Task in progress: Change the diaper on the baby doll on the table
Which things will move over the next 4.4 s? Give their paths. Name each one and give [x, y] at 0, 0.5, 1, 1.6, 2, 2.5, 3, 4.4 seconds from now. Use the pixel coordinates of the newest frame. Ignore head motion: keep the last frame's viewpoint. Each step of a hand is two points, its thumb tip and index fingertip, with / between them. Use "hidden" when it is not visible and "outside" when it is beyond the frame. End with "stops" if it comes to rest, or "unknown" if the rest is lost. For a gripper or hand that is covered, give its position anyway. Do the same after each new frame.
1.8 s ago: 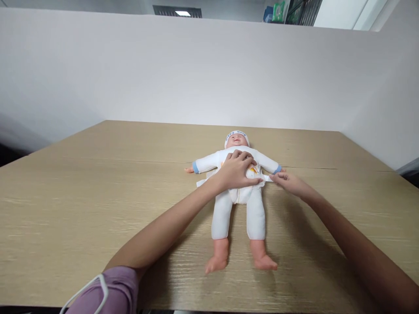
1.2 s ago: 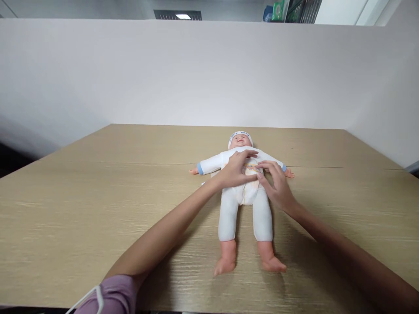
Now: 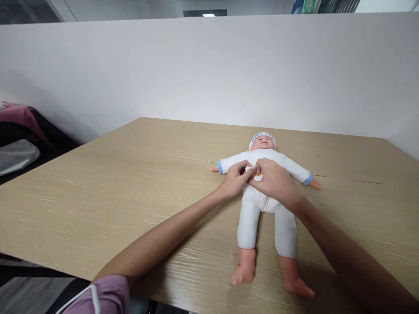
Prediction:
left hand: [257, 168]/[253, 176] [255, 173]/[248, 166] [261, 217]/[259, 218] [260, 208]/[255, 211] [260, 208]/[259, 208] [260, 208]/[257, 208] [259, 206]/[255, 205] [259, 203]/[249, 192]
right hand: [251, 175]/[259, 176] [254, 167]/[262, 172] [275, 223]/[273, 221] [272, 219]/[269, 212] [270, 223]/[268, 210] [272, 222]/[268, 210] [271, 213]/[275, 210] [280, 206]/[284, 206]

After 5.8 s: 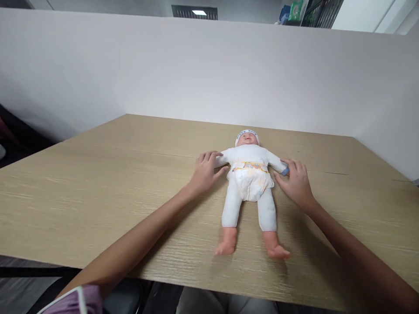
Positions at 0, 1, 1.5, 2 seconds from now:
baby doll in white outfit: [249, 174] outside outside outside
white diaper with orange print: [250, 181] outside outside outside
left hand: [226, 167]/[223, 157] outside outside outside
right hand: [276, 172]/[280, 163] [315, 297]/[295, 261] outside outside

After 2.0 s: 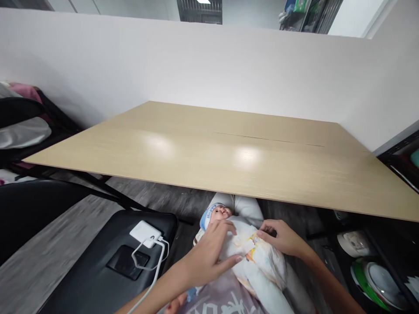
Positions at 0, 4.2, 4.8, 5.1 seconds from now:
baby doll in white outfit: [245, 253] [228, 256] [260, 204] [257, 194]
left hand: [239, 256]/[237, 237] [193, 260]/[184, 241] [232, 184]/[229, 174] [226, 179]/[222, 170]
right hand: [258, 232]/[261, 239] [245, 223]/[241, 211] [286, 185]/[286, 180] [285, 185]/[284, 178]

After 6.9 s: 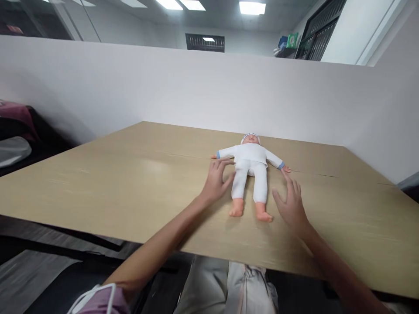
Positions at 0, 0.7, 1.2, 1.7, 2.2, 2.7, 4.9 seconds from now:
white diaper with orange print: [251, 288] [248, 276] outside [248, 297] [247, 291] [246, 243] [249, 186]
left hand: [232, 175]/[233, 167] [251, 278]/[241, 285] outside outside/[237, 301] [245, 311]/[239, 305] [225, 201]/[240, 184] [241, 189]/[250, 176]
right hand: [277, 191]/[283, 173] [262, 284]/[262, 279] outside [255, 313]/[261, 278] [251, 269]/[249, 242] [243, 249]/[236, 226] [268, 187]/[260, 177]

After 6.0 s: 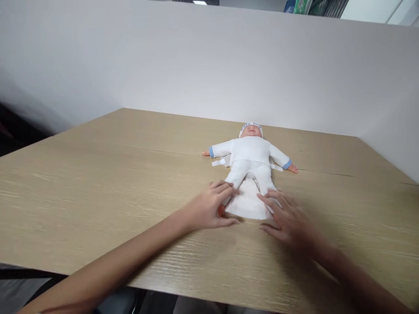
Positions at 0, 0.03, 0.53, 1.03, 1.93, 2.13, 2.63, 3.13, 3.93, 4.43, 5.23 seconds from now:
baby doll in white outfit: [250, 163] [250, 163] [250, 163] [250, 163] [250, 163] [250, 163] [250, 163] [250, 163] [250, 163] [250, 163] [253, 180]
white diaper with orange print: [249, 197] [249, 197] [251, 178] [250, 177] [248, 188] [248, 189] [249, 188] [249, 184] [249, 188] [249, 184] [252, 184]
left hand: [238, 220]/[238, 198] [239, 223]/[239, 200] [244, 171]/[244, 170] [247, 157]/[237, 163] [275, 179]/[272, 172] [275, 181]/[271, 170] [269, 188]/[276, 159] [221, 176]/[220, 170] [244, 158]/[240, 171] [238, 169]/[229, 168] [250, 203]/[236, 206]
right hand: [262, 223]/[258, 197] [260, 223]/[257, 198] [269, 176]/[264, 176] [263, 159]/[260, 163] [279, 188]/[289, 193] [286, 180]/[293, 192] [265, 172]/[265, 173] [259, 177]/[255, 175] [236, 168]/[245, 172] [256, 165]/[251, 159] [254, 211]/[257, 214]

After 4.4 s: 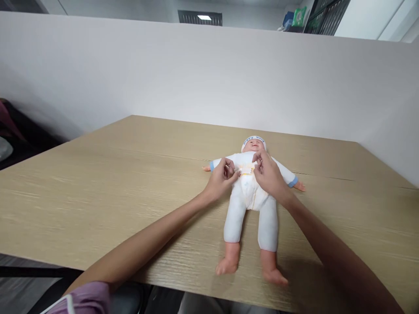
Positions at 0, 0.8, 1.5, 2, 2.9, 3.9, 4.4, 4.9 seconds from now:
baby doll in white outfit: [253, 181] [253, 180] [253, 181] [253, 181] [253, 181] outside outside outside
white diaper with orange print: [252, 188] [254, 187] [254, 188] [253, 190] [254, 188] outside outside outside
left hand: [241, 172]/[233, 171] [253, 205]/[240, 208] [249, 204]/[241, 198] [249, 201]/[242, 199] [230, 171]/[228, 162] outside outside outside
right hand: [258, 169]/[254, 163] [257, 213]/[259, 216] [258, 207]/[263, 203] [259, 207]/[262, 208] [282, 181]/[284, 171] outside outside outside

